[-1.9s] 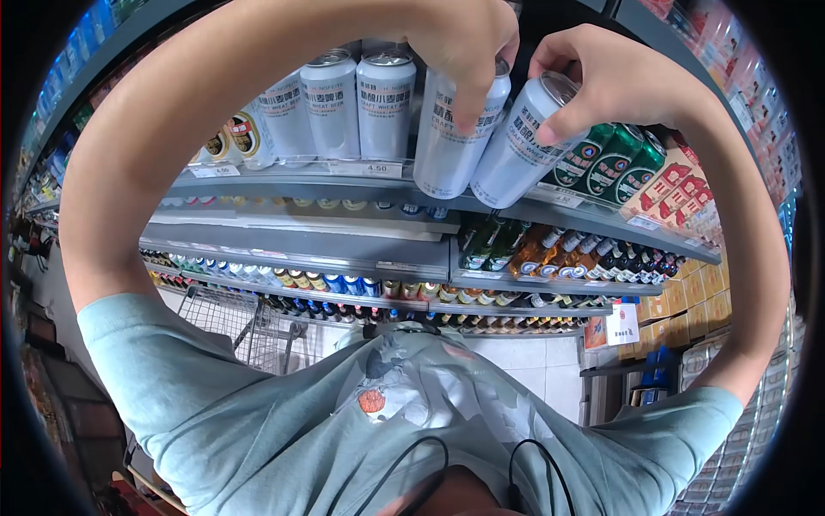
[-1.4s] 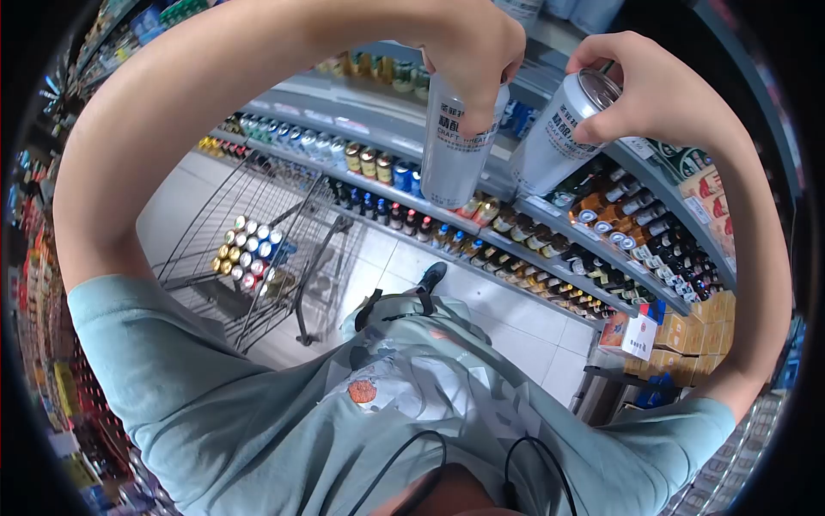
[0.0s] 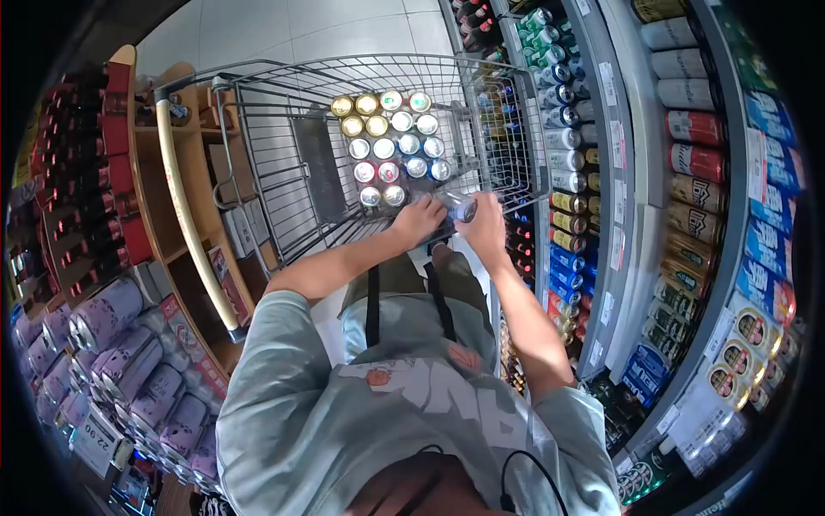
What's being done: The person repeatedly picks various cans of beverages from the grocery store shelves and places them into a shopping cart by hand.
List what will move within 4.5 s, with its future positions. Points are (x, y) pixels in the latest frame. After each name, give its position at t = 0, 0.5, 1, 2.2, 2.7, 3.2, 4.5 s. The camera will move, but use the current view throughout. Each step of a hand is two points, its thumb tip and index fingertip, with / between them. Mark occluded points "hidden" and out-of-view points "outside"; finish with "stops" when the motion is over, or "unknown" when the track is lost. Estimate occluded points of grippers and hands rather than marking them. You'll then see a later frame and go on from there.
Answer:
white wheat beer can: (460, 209) (441, 188) stops
left hand: (428, 223)/(440, 211) (420, 208)/(427, 198) (416, 203)/(425, 187) (415, 196)/(422, 184) (421, 196)/(426, 184) (424, 196)/(430, 182) (369, 202)/(356, 192)
right hand: (460, 221)/(473, 196) (443, 205)/(458, 187) (434, 201)/(451, 182) stops

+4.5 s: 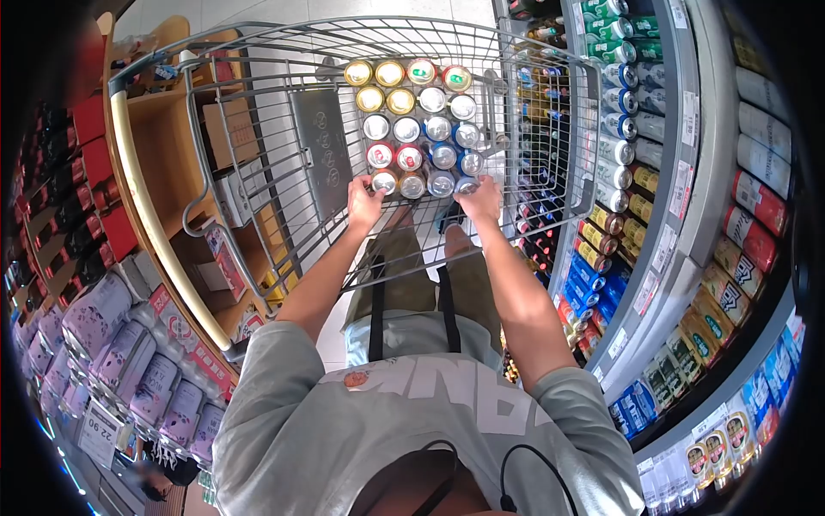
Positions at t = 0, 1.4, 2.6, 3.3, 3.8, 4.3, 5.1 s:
left hand: (383, 190)/(368, 177) (394, 187)/(369, 179) (414, 251)/(411, 231) (483, 390)/(491, 380) (473, 398)/(482, 385) (396, 366)/(399, 350) (406, 360)/(409, 347)
right hand: (457, 197)/(482, 177) (451, 194)/(480, 177) (501, 237)/(513, 221) (526, 397)/(533, 391) (605, 514)/(613, 515) (659, 498)/(687, 487) (661, 498)/(686, 481)

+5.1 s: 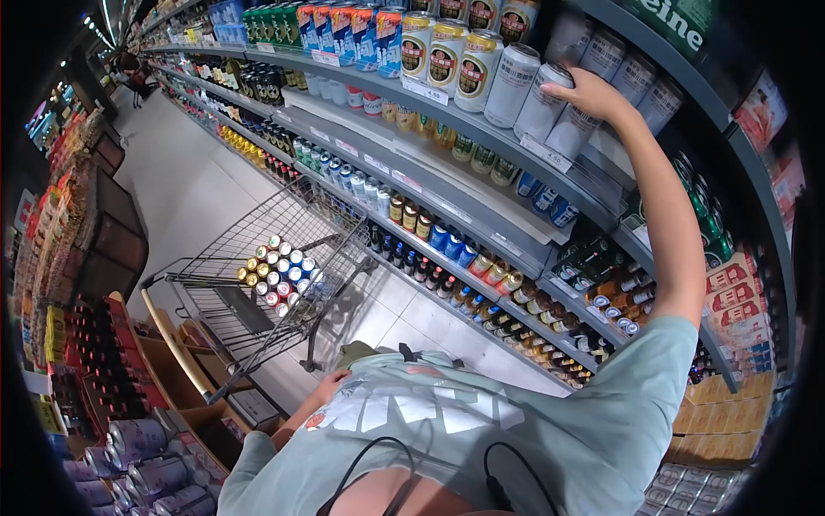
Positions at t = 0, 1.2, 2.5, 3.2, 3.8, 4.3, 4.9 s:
white wheat beer can: (543, 103) (419, 120) (286, 229) (288, 232) stops
white wheat beer can: (574, 129) (462, 145) hidden (294, 214) (294, 217) (293, 218) (291, 223)
left hand: (347, 380)/(350, 375) (299, 364)/(300, 360) (222, 341)/(217, 343) stops
right hand: (542, 91)/(559, 67) (438, 105)/(420, 53) (289, 230)/(275, 222) (293, 232)/(276, 226) (296, 234)/(276, 228) (294, 235)/(275, 226) (291, 230)/(275, 218)

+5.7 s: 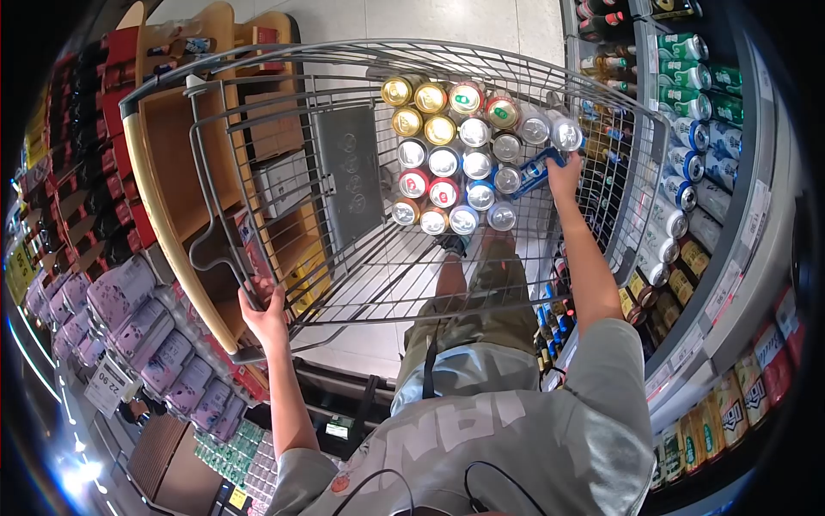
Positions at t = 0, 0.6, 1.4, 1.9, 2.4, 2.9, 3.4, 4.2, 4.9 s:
white wheat beer can: (501, 217) (501, 217) (494, 221) (495, 226) (480, 229) stops
blue beer can: (535, 173) (534, 179) (524, 200) (505, 208) (503, 209) (493, 212) (499, 210) (493, 210) (502, 211)
left hand: (276, 285)/(259, 278) (361, 329)/(365, 329) (484, 252)/(503, 220) (482, 258)/(504, 229) (415, 225)/(410, 201) (413, 216)/(389, 198) (418, 219)/(383, 203) (414, 228)/(389, 206) (406, 228)/(382, 204)
right hand: (546, 157)/(571, 149) (548, 165)/(555, 169) (530, 211)/(556, 193) (510, 218)/(531, 196) (503, 218)/(524, 196) (492, 218)/(516, 197) (495, 216)/(524, 195) (494, 213)/(514, 198) (495, 214)/(524, 196)

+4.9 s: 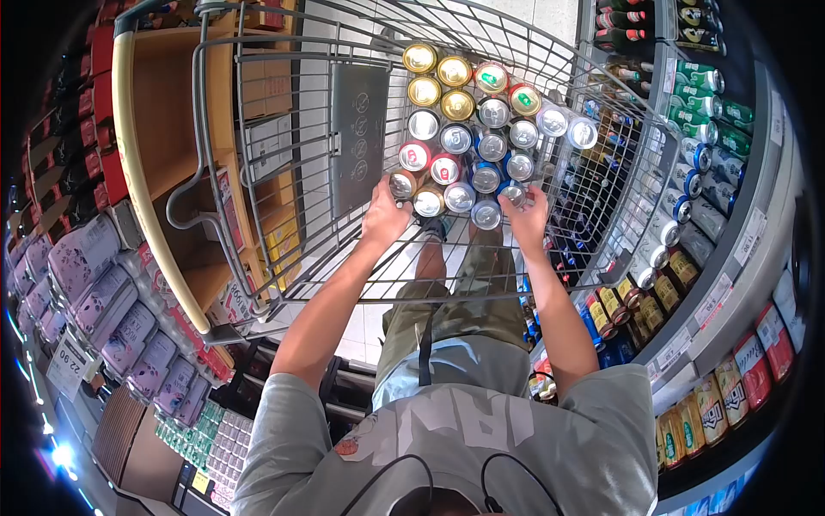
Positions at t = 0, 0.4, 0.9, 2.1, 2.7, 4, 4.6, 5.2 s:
white wheat beer can: (550, 121) (550, 121) (550, 121) (550, 121) (550, 121) (652, 277) outside outside
white wheat beer can: (581, 133) (581, 133) (581, 133) (581, 133) (581, 133) (649, 338) outside outside
left hand: (408, 203)/(384, 174) (409, 205)/(391, 173) (424, 207)/(425, 166) (423, 210)/(421, 170) (468, 195)/(480, 162) (636, 308)/(676, 250) outside outside
right hand: (500, 199)/(530, 186) (502, 199)/(528, 184) (495, 196)/(520, 183) (514, 199)/(541, 187) (543, 195)/(554, 184) (636, 349)/(676, 337) outside outside

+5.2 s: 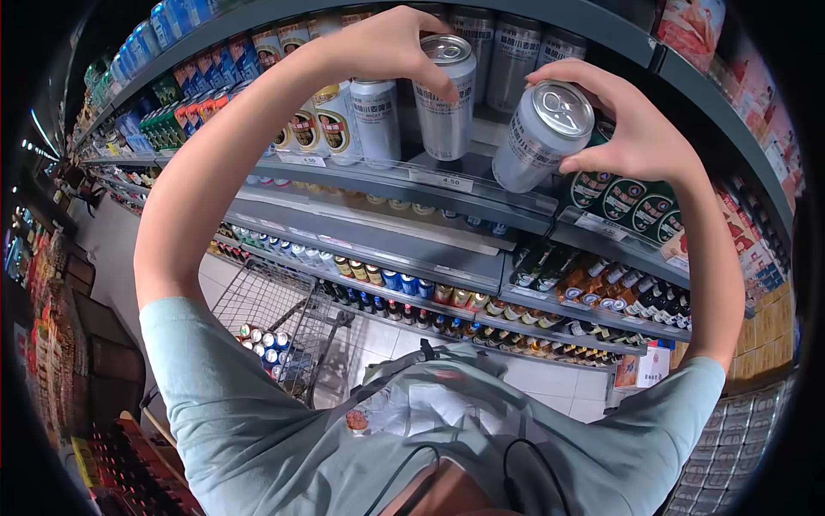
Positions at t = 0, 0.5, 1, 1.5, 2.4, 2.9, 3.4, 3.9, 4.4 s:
white wheat beer can: (278, 373) (278, 373) (278, 373) (278, 373) (280, 374) (274, 375) (263, 366) (242, 319) (410, 299)
white wheat beer can: (287, 359) (287, 359) (287, 359) (287, 359) (287, 359) (294, 361) (269, 345) (275, 312) (515, 434)
white wheat beer can: (443, 98) (420, 117) (419, 127) stops
white wheat beer can: (541, 135) (477, 125) (462, 127) stops
left hand: (444, 93)/(449, 44) (409, 111)/(424, 72) (414, 116)/(427, 84) (207, 261)/(210, 235) (278, 374)/(272, 367) (275, 374)/(271, 369) (265, 371)/(253, 358) (235, 328)/(234, 296) (372, 318)/(443, 265)
right hand: (568, 169)/(535, 81) (505, 127)/(464, 83) (488, 118)/(443, 78) (453, 317)/(424, 245) (288, 368)/(279, 353) (297, 365)/(288, 356) (271, 347)/(263, 331) (271, 329)/(279, 281) (543, 475)/(514, 412)

